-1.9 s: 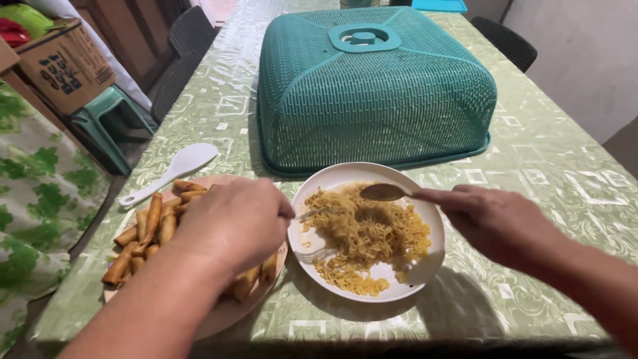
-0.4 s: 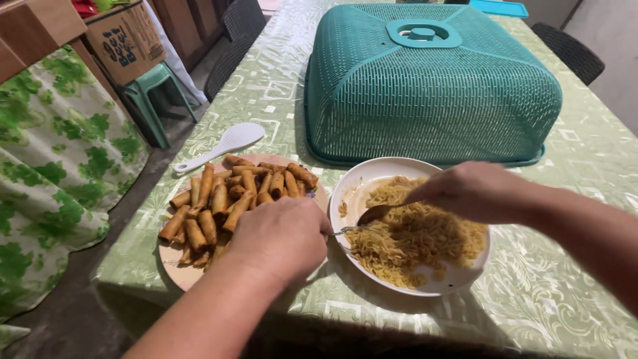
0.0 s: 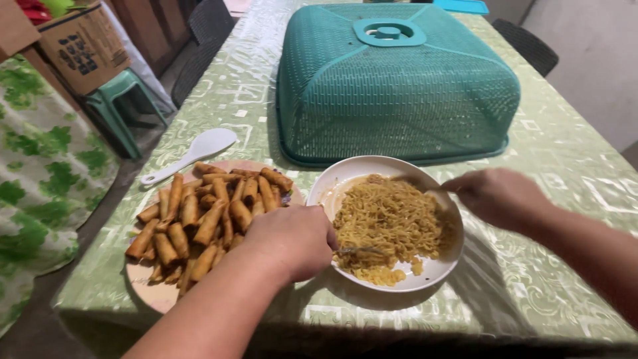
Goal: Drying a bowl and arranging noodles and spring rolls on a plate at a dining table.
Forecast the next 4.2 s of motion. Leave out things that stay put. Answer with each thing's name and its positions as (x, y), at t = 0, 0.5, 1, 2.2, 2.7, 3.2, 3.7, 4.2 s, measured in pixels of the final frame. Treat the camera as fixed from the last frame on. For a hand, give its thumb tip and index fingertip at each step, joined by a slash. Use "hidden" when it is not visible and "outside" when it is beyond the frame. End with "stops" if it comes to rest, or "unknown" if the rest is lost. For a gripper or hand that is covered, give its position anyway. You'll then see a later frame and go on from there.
metal spoon: (431, 189) (420, 209) (381, 170) (434, 175) (416, 205) (432, 188) (431, 207) (420, 178)
metal fork: (351, 249) (348, 213) (410, 246) (327, 229) (357, 205) (363, 194) (339, 225) (330, 226)
left hand: (320, 251)/(334, 251) (323, 215)/(339, 210) (383, 259)/(390, 254) (304, 228)/(298, 225) (328, 204)/(344, 203) (327, 192)/(341, 198) (308, 227)/(321, 225) (301, 229)/(312, 229)
right hand: (455, 193)/(440, 191) (469, 212)/(445, 211) (408, 162)/(403, 163) (474, 178)/(452, 176) (454, 220)/(437, 207) (483, 211)/(468, 194) (482, 217)/(464, 212) (465, 187)/(453, 183)

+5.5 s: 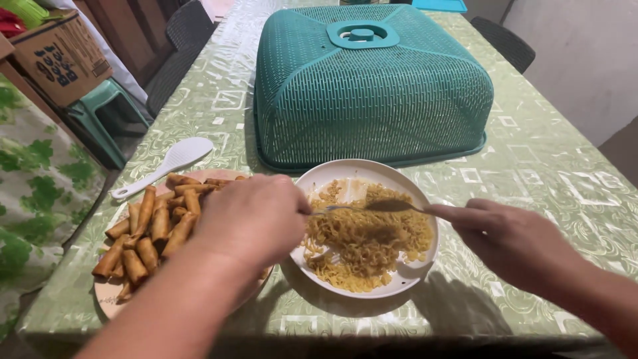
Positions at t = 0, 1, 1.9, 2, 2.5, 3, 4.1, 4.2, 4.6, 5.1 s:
metal spoon: (404, 206) (397, 170) (378, 208) (383, 213) (399, 239) (374, 256) (356, 194) (366, 188) (373, 184) (389, 226)
metal fork: (327, 210) (317, 227) (329, 201) (331, 200) (321, 201) (320, 217) (342, 260) (341, 262) (347, 289) (315, 251)
pile of yellow noodles: (365, 235) (359, 223) (349, 211) (351, 209) (354, 213) (355, 220) (382, 231) (382, 230) (364, 239) (361, 261)
left hand: (293, 217)/(307, 216) (284, 229)/(299, 230) (304, 213)/(324, 206) (305, 209)/(326, 200) (298, 196)/(306, 196) (288, 219)/(297, 213) (302, 279)/(314, 276) (306, 281)/(318, 274) (313, 306)/(321, 295) (302, 261)/(308, 254)
right hand: (454, 231)/(430, 214) (433, 180)/(420, 175) (408, 244)/(391, 211) (408, 252)/(396, 217) (434, 263)/(416, 244) (405, 274)/(385, 255) (363, 187)/(350, 196) (376, 163)/(366, 174) (399, 180)/(390, 180) (429, 229)/(415, 224)

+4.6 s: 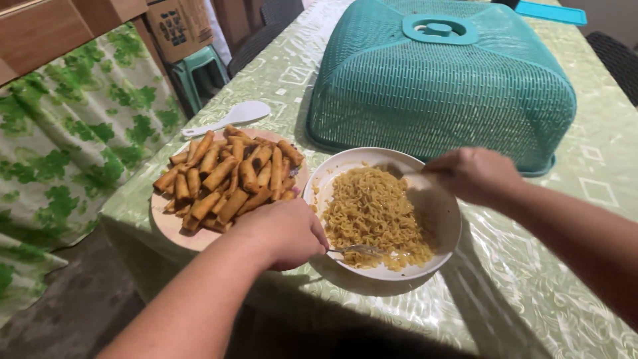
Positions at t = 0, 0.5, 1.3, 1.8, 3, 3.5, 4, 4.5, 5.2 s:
metal spoon: (404, 174) (404, 207) (414, 216) (402, 207) (428, 208) (421, 225) (407, 233) (393, 212) (360, 184)
metal fork: (349, 249) (331, 214) (343, 227) (337, 230) (331, 206) (362, 233) (346, 239) (341, 242) (327, 229)
pile of yellow noodles: (379, 216) (369, 232) (380, 237) (380, 230) (368, 224) (382, 228) (375, 231) (371, 227) (377, 226)
left hand: (315, 253)/(326, 249) (317, 218)/(324, 215) (311, 226)/(313, 227) (303, 231)/(312, 236) (299, 208)/(308, 211) (331, 235)/(340, 237) (311, 242)/(322, 245) (307, 245)/(319, 246) (299, 240)/(306, 240)
right hand: (430, 173)/(422, 173) (441, 218)/(430, 212) (449, 235)/(431, 224) (436, 214)/(417, 211) (469, 240)/(447, 213) (458, 251)/(435, 233) (439, 254)/(423, 238) (427, 229)/(407, 217) (377, 178)/(364, 181)

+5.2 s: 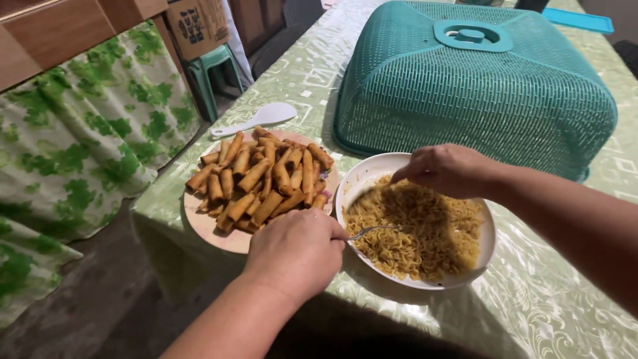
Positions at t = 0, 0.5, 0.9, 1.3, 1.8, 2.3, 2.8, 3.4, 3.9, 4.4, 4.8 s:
metal spoon: (390, 185) (397, 170) (426, 201) (457, 214) (446, 224) (469, 202) (438, 215) (474, 208) (464, 245) (472, 221) (447, 203)
metal fork: (366, 231) (383, 260) (362, 231) (364, 209) (384, 245) (382, 242) (361, 234) (364, 209) (378, 241) (386, 202) (421, 268)
pile of yellow noodles: (413, 229) (413, 227) (413, 225) (410, 227) (423, 233) (424, 236) (416, 241) (410, 239) (417, 234) (418, 234) (407, 234)
left hand: (339, 241)/(344, 242) (356, 265)/(363, 265) (336, 236)/(345, 236) (331, 212)/(342, 216) (346, 250)/(352, 255) (346, 237)/(360, 244) (330, 229)/(346, 230) (330, 206)/(343, 205) (357, 235)/(369, 237) (361, 203)/(372, 202) (389, 273)/(394, 272)
right hand: (408, 180)/(393, 182) (430, 170)/(419, 167) (468, 194)/(447, 195) (515, 230)/(493, 213) (497, 251)/(463, 231) (517, 227)/(499, 217) (473, 227)/(451, 219) (517, 234)/(498, 218) (499, 281)/(480, 254) (522, 261)/(500, 231) (485, 218)/(472, 212)

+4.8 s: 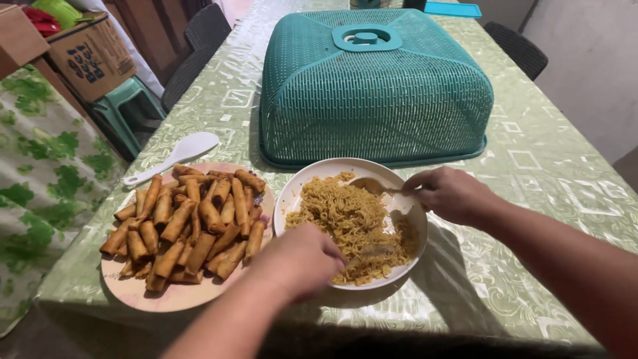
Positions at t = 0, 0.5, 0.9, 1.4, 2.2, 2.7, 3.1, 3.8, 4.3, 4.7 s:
metal spoon: (381, 187) (396, 214) (390, 216) (368, 170) (312, 161) (349, 191) (392, 236) (365, 208) (349, 202) (382, 183)
metal fork: (365, 254) (327, 249) (319, 246) (313, 251) (307, 261) (306, 254) (306, 239) (305, 231) (303, 244) (304, 247)
pile of yellow noodles: (350, 225) (336, 227) (336, 224) (325, 223) (328, 218) (336, 230) (347, 236) (337, 232) (334, 232) (339, 234)
left hand: (337, 268)/(344, 265) (303, 257)/(312, 253) (289, 260)/(299, 255) (284, 269)/(289, 262) (277, 280)/(289, 270) (283, 261)/(295, 255) (279, 248)/(293, 244) (279, 237)/(293, 234) (271, 253)/(283, 255) (270, 253)/(279, 255)
right hand: (414, 193)/(403, 191) (435, 211)/(421, 205) (432, 207)/(419, 200) (411, 163)/(397, 162) (338, 134)/(332, 140) (379, 178)/(365, 180) (445, 249)/(424, 231) (404, 220)/(382, 208) (399, 207)/(367, 205) (421, 194)/(397, 186)

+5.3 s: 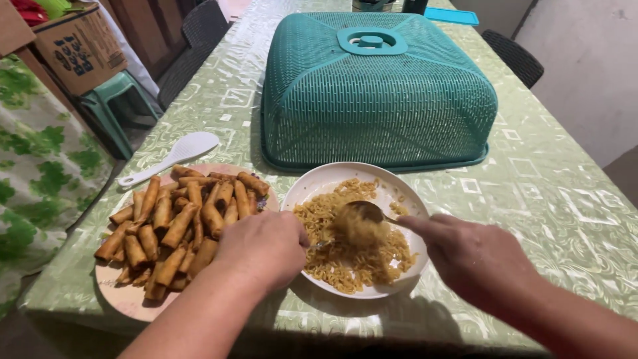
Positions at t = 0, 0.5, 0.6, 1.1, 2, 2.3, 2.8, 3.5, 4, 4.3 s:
metal spoon: (379, 215) (382, 201) (381, 208) (401, 222) (378, 202) (348, 170) (342, 199) (351, 225) (360, 285) (353, 260)
metal fork: (319, 245) (312, 255) (312, 244) (313, 231) (316, 245) (292, 245) (287, 249) (285, 242) (278, 225) (269, 230)
pile of yellow noodles: (352, 236) (347, 230) (349, 230) (350, 237) (354, 236) (351, 231) (353, 238) (321, 248) (319, 243) (314, 242)
left hand: (292, 248)/(302, 245) (288, 259)/(306, 252) (292, 248)/(306, 246) (279, 237)/(292, 236) (281, 254)/(289, 258) (263, 256)/(279, 254) (261, 265)/(271, 258) (260, 243)/(273, 240) (251, 230)/(261, 223) (236, 239)/(249, 233)
right hand: (416, 232)/(396, 219) (406, 200)/(391, 198) (409, 210)/(389, 206) (451, 246)/(426, 220) (416, 216)/(388, 207) (376, 171)/(363, 169) (375, 172)/(362, 180) (385, 244)/(369, 231) (413, 297)/(387, 284) (393, 268)/(376, 261)

